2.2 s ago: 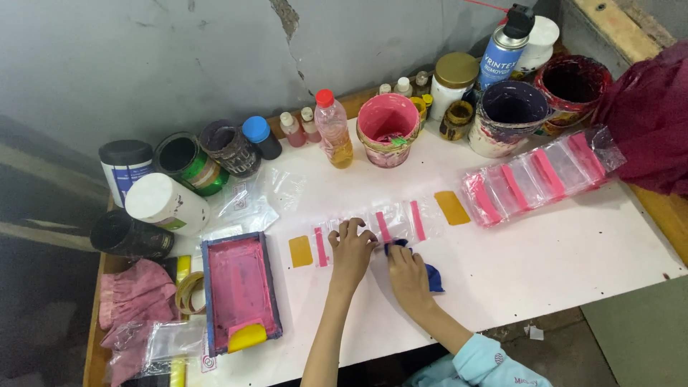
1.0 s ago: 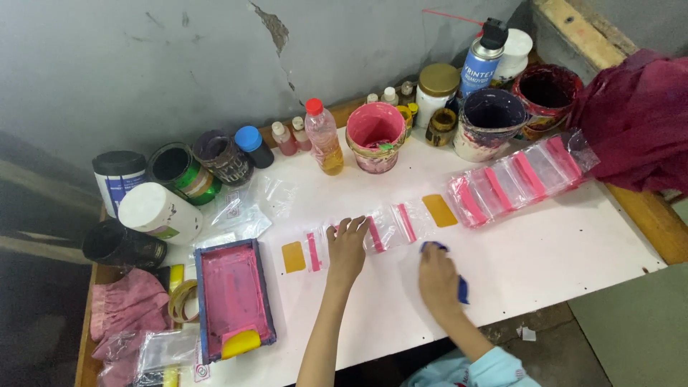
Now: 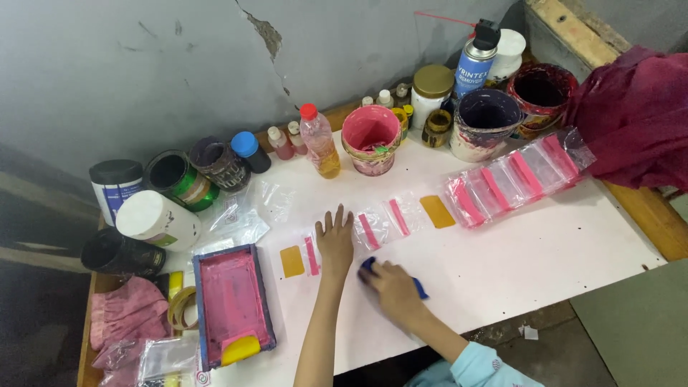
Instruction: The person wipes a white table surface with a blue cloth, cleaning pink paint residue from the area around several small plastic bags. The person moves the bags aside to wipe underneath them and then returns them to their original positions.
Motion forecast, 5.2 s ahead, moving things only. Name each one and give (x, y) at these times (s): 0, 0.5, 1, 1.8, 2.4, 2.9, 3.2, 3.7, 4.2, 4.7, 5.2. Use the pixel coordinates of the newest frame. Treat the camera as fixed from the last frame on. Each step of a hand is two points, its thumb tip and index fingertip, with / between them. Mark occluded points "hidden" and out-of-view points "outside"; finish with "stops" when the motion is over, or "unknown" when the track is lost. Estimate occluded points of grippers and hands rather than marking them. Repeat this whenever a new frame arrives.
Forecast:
blue cloth: (396, 279) (408, 275) (411, 301) (393, 294) (382, 259) (380, 218) (379, 216) (381, 209) (382, 207) stops
left hand: (341, 235)/(349, 214) (343, 239)/(355, 209) (416, 227)/(409, 204) (437, 240)/(418, 218) (328, 294)/(337, 256) (318, 245)/(329, 231) (317, 246)/(325, 230) (318, 246)/(325, 230) (326, 237)/(339, 222) (330, 229)/(333, 228) (329, 220)/(331, 212)
right hand: (363, 282)/(359, 271) (381, 268)/(380, 263) (375, 298)/(363, 282) (384, 300)/(377, 280) (370, 256)/(367, 249) (349, 230)/(347, 229) (351, 232)/(349, 231) (352, 230)/(351, 229) (354, 231)/(353, 230) (358, 231)/(358, 228) (355, 223)/(354, 224)

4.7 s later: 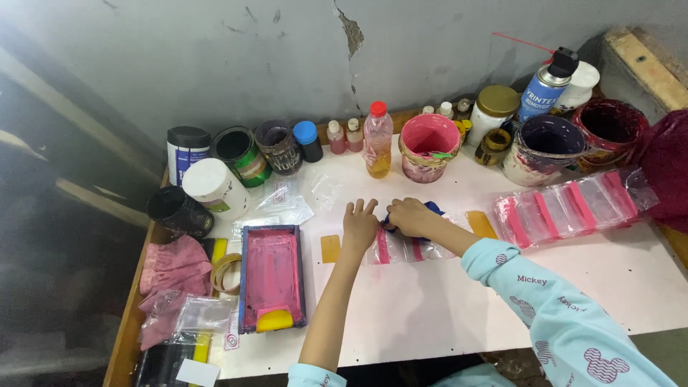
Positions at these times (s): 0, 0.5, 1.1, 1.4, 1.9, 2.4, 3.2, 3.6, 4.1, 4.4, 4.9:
blue cloth: (427, 210) (426, 206) (424, 207) (424, 208) (427, 210) (427, 210) (427, 217) (427, 222) (429, 229) (429, 234) (438, 275)
left hand: (371, 224)/(373, 224) (372, 215)/(375, 208) (372, 213)/(372, 209) (374, 211)/(374, 207) (378, 210)/(377, 206) (381, 216)/(377, 206) (376, 216)/(377, 206) (378, 222)/(378, 205) (377, 222)/(376, 204) (378, 222)/(376, 204) (368, 212)/(367, 214)
right hand: (399, 231)/(399, 228) (397, 223)/(396, 223) (394, 224)/(393, 224) (394, 223)/(394, 224) (395, 223)/(398, 228) (391, 226)/(397, 230) (388, 234)/(398, 240) (395, 239)/(401, 246) (399, 252)/(400, 257) (396, 260)/(399, 262) (432, 252)/(423, 245)

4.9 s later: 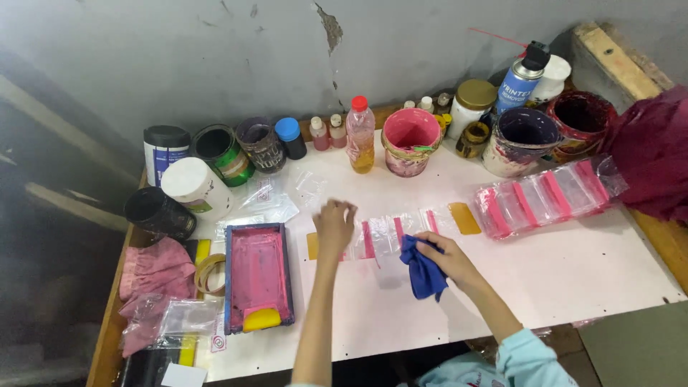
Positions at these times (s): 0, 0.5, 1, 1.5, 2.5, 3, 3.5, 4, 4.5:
blue cloth: (424, 268) (397, 289) (422, 287) (399, 284) (412, 286) (410, 249) (408, 214) stops
left hand: (353, 209)/(352, 211) (374, 275)/(379, 269) (422, 303)/(431, 297) (351, 273)/(356, 261) (344, 279)/(348, 268) (346, 244)/(362, 224) (361, 216)/(368, 217) stops
right hand: (417, 245)/(409, 240) (412, 303)/(408, 300) (424, 284)/(426, 273) (368, 292)/(363, 277) (391, 279)/(383, 256) (398, 248)/(387, 247) (380, 219)/(381, 225) (381, 222)/(383, 228) (389, 221)/(385, 225)

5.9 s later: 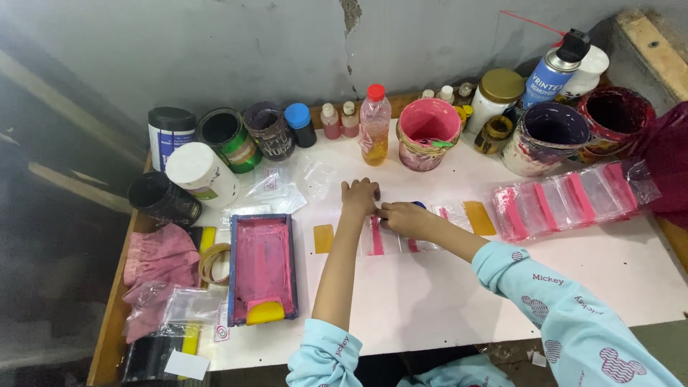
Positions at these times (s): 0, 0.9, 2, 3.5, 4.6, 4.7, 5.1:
blue cloth: (415, 207) (411, 217) (430, 248) (361, 248) stops
left hand: (378, 214)/(377, 197) (378, 213)/(378, 199) (378, 213)/(376, 199) (326, 291)/(333, 251) (320, 238)/(334, 213) stops
right hand: (394, 225)/(389, 225) (392, 237)/(392, 244) (414, 248)/(408, 244) (364, 248)/(355, 251) stops

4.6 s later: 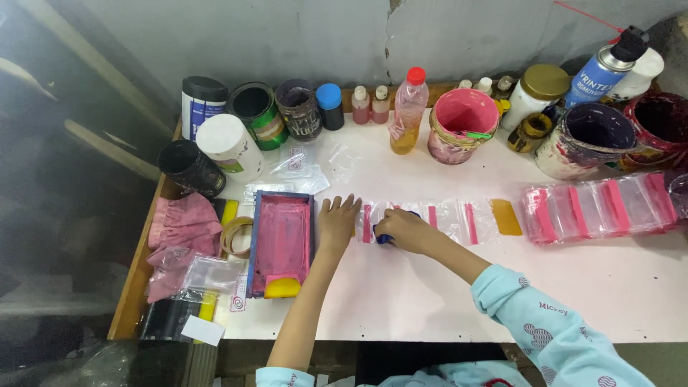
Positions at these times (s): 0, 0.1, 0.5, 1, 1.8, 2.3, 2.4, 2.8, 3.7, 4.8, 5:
blue cloth: (385, 234) (385, 234) (384, 233) (383, 235) (384, 239) (386, 237) (388, 231) (385, 239) (392, 221) (397, 201) (398, 200)
left hand: (343, 224)/(359, 200) (343, 225)/(358, 200) (345, 223)/(359, 201) (350, 221)/(369, 200) (368, 210)/(378, 207) (370, 209)/(376, 207) (372, 209)/(375, 207) (371, 208)/(369, 207) (374, 262)/(375, 240) (377, 265)/(375, 243) (376, 264)/(378, 254)
right hand: (392, 241)/(380, 239) (392, 240)/(380, 238) (393, 238)/(380, 237) (392, 241)/(379, 239) (392, 244)/(382, 245) (393, 243)/(382, 242) (397, 237)/(384, 236) (393, 244)/(382, 243) (399, 220)/(388, 224) (406, 198)/(392, 209) (404, 196)/(393, 206)

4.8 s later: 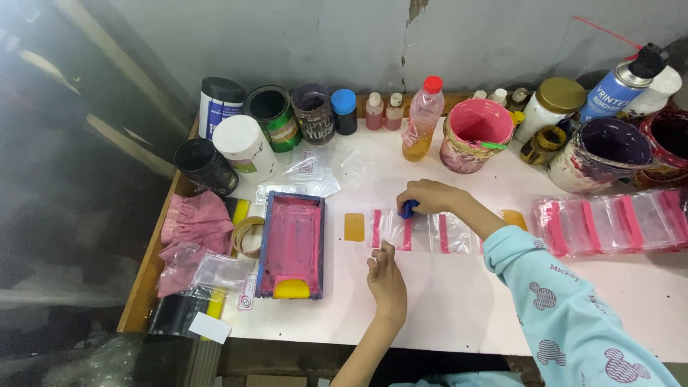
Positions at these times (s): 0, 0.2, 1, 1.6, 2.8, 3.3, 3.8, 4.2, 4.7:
blue cloth: (409, 207) (409, 206) (432, 184) (413, 199) (403, 207) (404, 196) (403, 198) (404, 195) (435, 234)
left hand: (385, 271)/(384, 249) (384, 270)/(386, 259) (372, 207)/(369, 210) (372, 210)/(370, 210) (387, 227)/(393, 221) (386, 226)/(392, 220) (388, 225)/(391, 222) (388, 226)/(392, 222) (407, 223)/(412, 214)
right hand: (417, 205)/(403, 215) (416, 203)/(403, 212) (439, 188)/(425, 183) (427, 197)/(409, 203) (411, 202)/(405, 210) (412, 195)/(402, 201) (401, 199)/(409, 196) (410, 193)/(404, 198) (431, 222)/(426, 204)

